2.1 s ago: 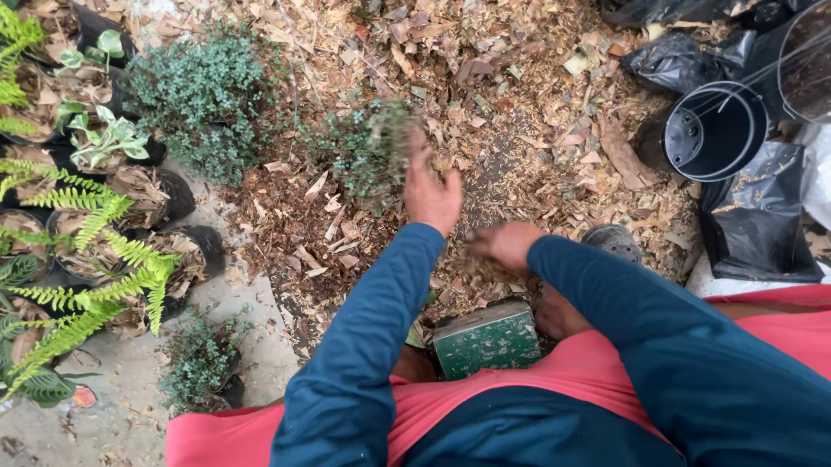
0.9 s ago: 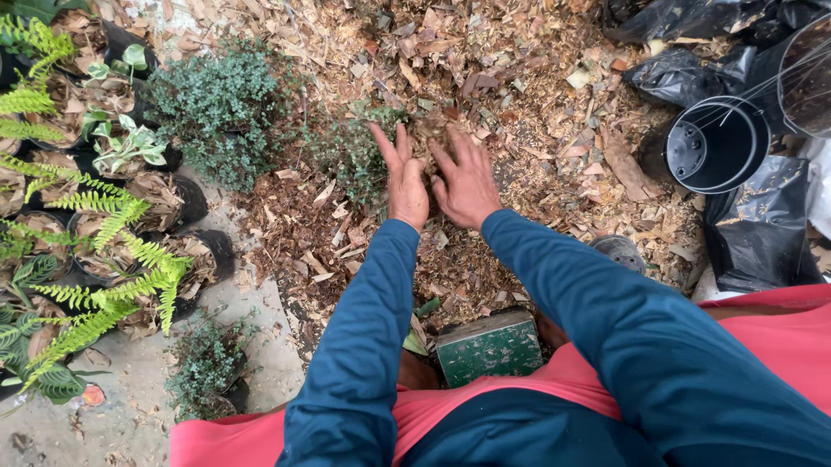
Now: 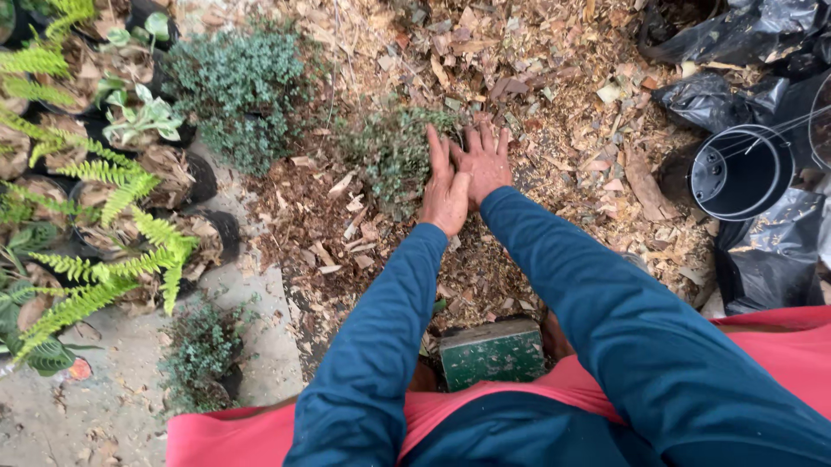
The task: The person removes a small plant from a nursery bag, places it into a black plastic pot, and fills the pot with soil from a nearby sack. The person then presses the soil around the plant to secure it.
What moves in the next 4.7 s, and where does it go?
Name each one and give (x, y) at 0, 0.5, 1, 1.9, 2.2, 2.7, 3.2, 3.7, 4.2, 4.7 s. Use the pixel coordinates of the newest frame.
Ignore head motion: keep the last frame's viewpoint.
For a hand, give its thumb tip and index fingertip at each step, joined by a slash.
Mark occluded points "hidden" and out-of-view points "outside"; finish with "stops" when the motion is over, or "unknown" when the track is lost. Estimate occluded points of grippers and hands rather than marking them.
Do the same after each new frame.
small leafy plant in black pot: (400, 156) (403, 156) (413, 152) (408, 159) (408, 159) (411, 155) stops
thin wire pot hanger: (353, 59) (353, 59) (292, 108) (285, 174) (259, 177) (271, 197) stops
left hand: (463, 164)/(424, 125) (472, 198)/(451, 148) (363, 164)/(376, 174) (349, 213)/(335, 236) (329, 150)/(319, 133) (359, 129)/(359, 148) (363, 136)/(368, 160) (374, 152)/(371, 170) (375, 165)/(362, 167) (372, 146)/(362, 158)
right hand: (454, 175)/(451, 137) (452, 165)/(456, 143) (475, 137)/(471, 142) (479, 102)/(481, 94) (479, 208)/(491, 186) (454, 252)/(459, 224) (423, 239)/(416, 208) (414, 208)/(406, 205) (398, 214)/(398, 211) (405, 206)/(395, 207)

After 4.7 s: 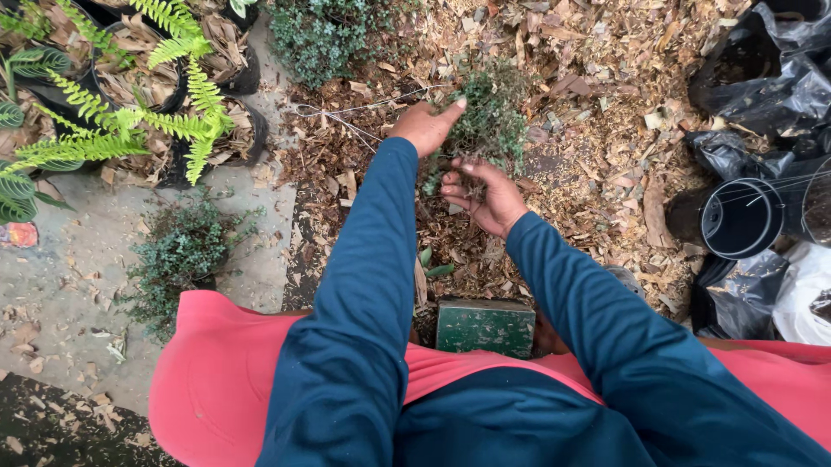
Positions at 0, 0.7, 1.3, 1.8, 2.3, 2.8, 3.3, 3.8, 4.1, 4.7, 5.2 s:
small leafy plant in black pot: (484, 121) (488, 109) (485, 112) (486, 116) (492, 123) (494, 117) (492, 119) (497, 112) stops
left hand: (462, 98)/(431, 113) (476, 84)/(439, 96) (462, 87)/(447, 99) (510, 101)/(477, 66) (458, 107)/(493, 72) (464, 141)/(494, 89) (457, 159)/(497, 83) (490, 141)/(477, 100) (492, 126)/(475, 95) (488, 132)/(476, 107) (484, 136)/(481, 109)
right hand: (469, 165)/(455, 165) (497, 125)/(482, 149) (487, 134)/(462, 151) (526, 95)/(506, 87) (517, 207)/(531, 183) (487, 246)/(492, 208) (490, 260)/(506, 200) (496, 249)/(480, 219) (467, 171)/(450, 129) (468, 156)/(465, 146) (421, 179)/(444, 150)

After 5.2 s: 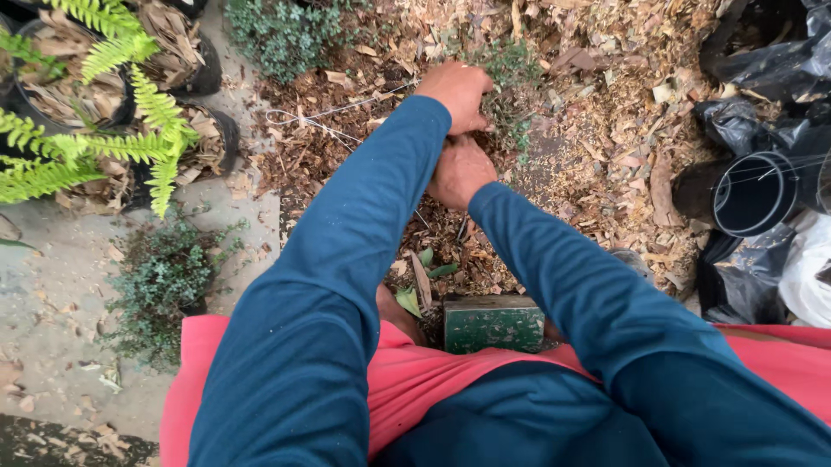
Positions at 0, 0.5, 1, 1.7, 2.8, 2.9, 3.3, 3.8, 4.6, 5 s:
small leafy plant in black pot: (493, 97) (487, 103) (480, 100) (479, 104) (484, 103) (484, 103) (482, 103) (482, 117) (476, 115) (476, 115)
thin wire pot hanger: (322, 119) (322, 119) (322, 119) (322, 119) (322, 119) (322, 119) (389, 95) (416, 9) (464, 38) (484, 35)
left hand: (485, 130)/(479, 99) (477, 139)/(481, 97) (425, 154)/(411, 123) (455, 151)/(436, 132) (443, 148)/(422, 124) (420, 142)/(386, 114) (380, 105)/(373, 91) (430, 59)/(431, 59) (492, 79)/(488, 54) (537, 106)/(525, 83)
right hand: (418, 181)/(440, 145) (445, 195)/(465, 155) (507, 157)/(530, 139) (495, 175)/(505, 179) (564, 144)/(560, 137) (559, 121)/(555, 115) (523, 109)/(521, 109) (500, 151)/(493, 159) (543, 178)/(560, 181) (646, 125)/(649, 137)

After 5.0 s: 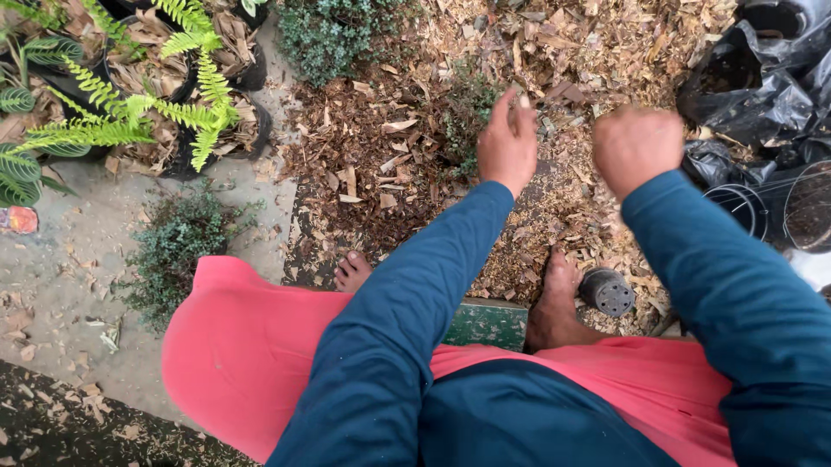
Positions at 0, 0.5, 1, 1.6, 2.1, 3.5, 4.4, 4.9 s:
small leafy plant in black pot: (470, 123) (470, 123) (478, 125) (461, 93) stops
thin wire pot hanger: (486, 49) (505, 49) (492, 56) (478, 64) (464, 52) (454, 63) (464, 61) (466, 67)
left hand: (523, 108)/(515, 92) (510, 184)/(494, 159) (482, 174)/(487, 156) (448, 111)/(453, 97) (448, 103)/(450, 96) (462, 112)/(462, 105) (469, 128)/(467, 121) (472, 131)/(468, 122)
right hand: (615, 134)/(619, 145) (596, 119)/(603, 120) (513, 193)/(522, 182) (493, 129)/(489, 127) (485, 102)/(482, 99) (480, 118)/(478, 113) (483, 124)/(485, 121) (482, 129)/(485, 127)

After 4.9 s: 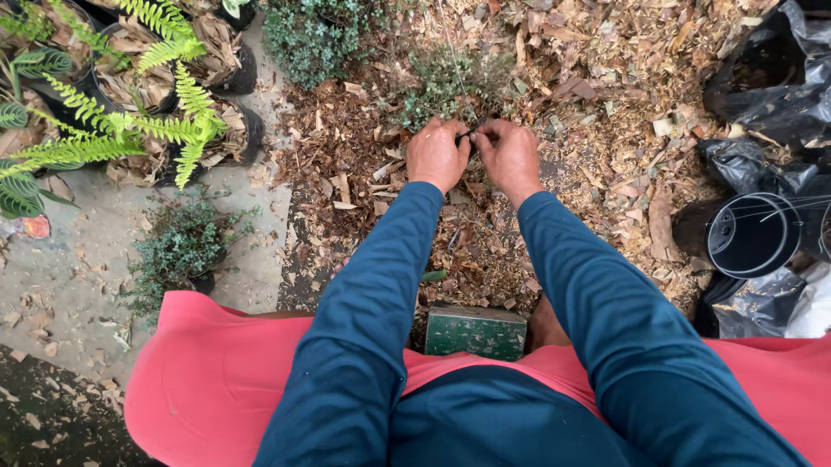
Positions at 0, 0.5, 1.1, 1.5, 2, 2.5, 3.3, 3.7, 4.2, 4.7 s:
small leafy plant in black pot: (452, 99) (451, 96) (453, 95) (453, 94) (452, 97) (459, 105) (463, 125) (464, 130) (530, 156) (580, 190)
thin wire pot hanger: (456, 71) (473, 66) (462, 59) hidden hidden hidden hidden hidden hidden hidden
left hand: (465, 139)/(461, 128) (465, 141)/(465, 130) (468, 139)/(465, 128) (465, 140)/(466, 130) (469, 145)/(466, 136) (472, 136)/(473, 134) (475, 174)/(471, 162) (469, 179)/(464, 175) (543, 91)/(554, 78) (570, 158)/(580, 140)
right hand: (476, 136)/(479, 133) (487, 132)/(491, 130) (478, 135)/(482, 134) (477, 140)/(478, 127) (477, 141)/(477, 134) (481, 154)/(480, 147) (508, 168)/(514, 172) (469, 54)/(466, 43) (599, 74)/(603, 76) (630, 153)/(624, 144)

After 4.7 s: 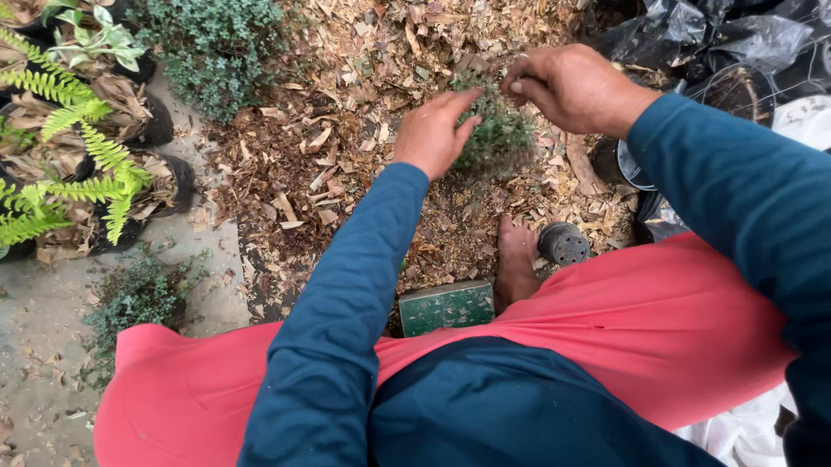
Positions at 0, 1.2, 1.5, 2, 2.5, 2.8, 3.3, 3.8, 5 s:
small leafy plant in black pot: (491, 136) (487, 105) stops
left hand: (474, 112)/(478, 94) (491, 171)/(480, 157) (498, 174)/(481, 128) (496, 158)/(485, 120) (483, 155)/(486, 141) (476, 153)/(485, 144) (463, 162)/(469, 160) (463, 240)/(487, 203) (426, 95)/(429, 101)
right hand: (513, 87)/(508, 82) (531, 137)/(530, 116) (521, 171)/(508, 141) (523, 136)/(515, 117) (534, 129)/(528, 105) (524, 158)/(504, 109) (533, 139)/(523, 132) (541, 166)/(546, 154) (511, 121)/(523, 112)

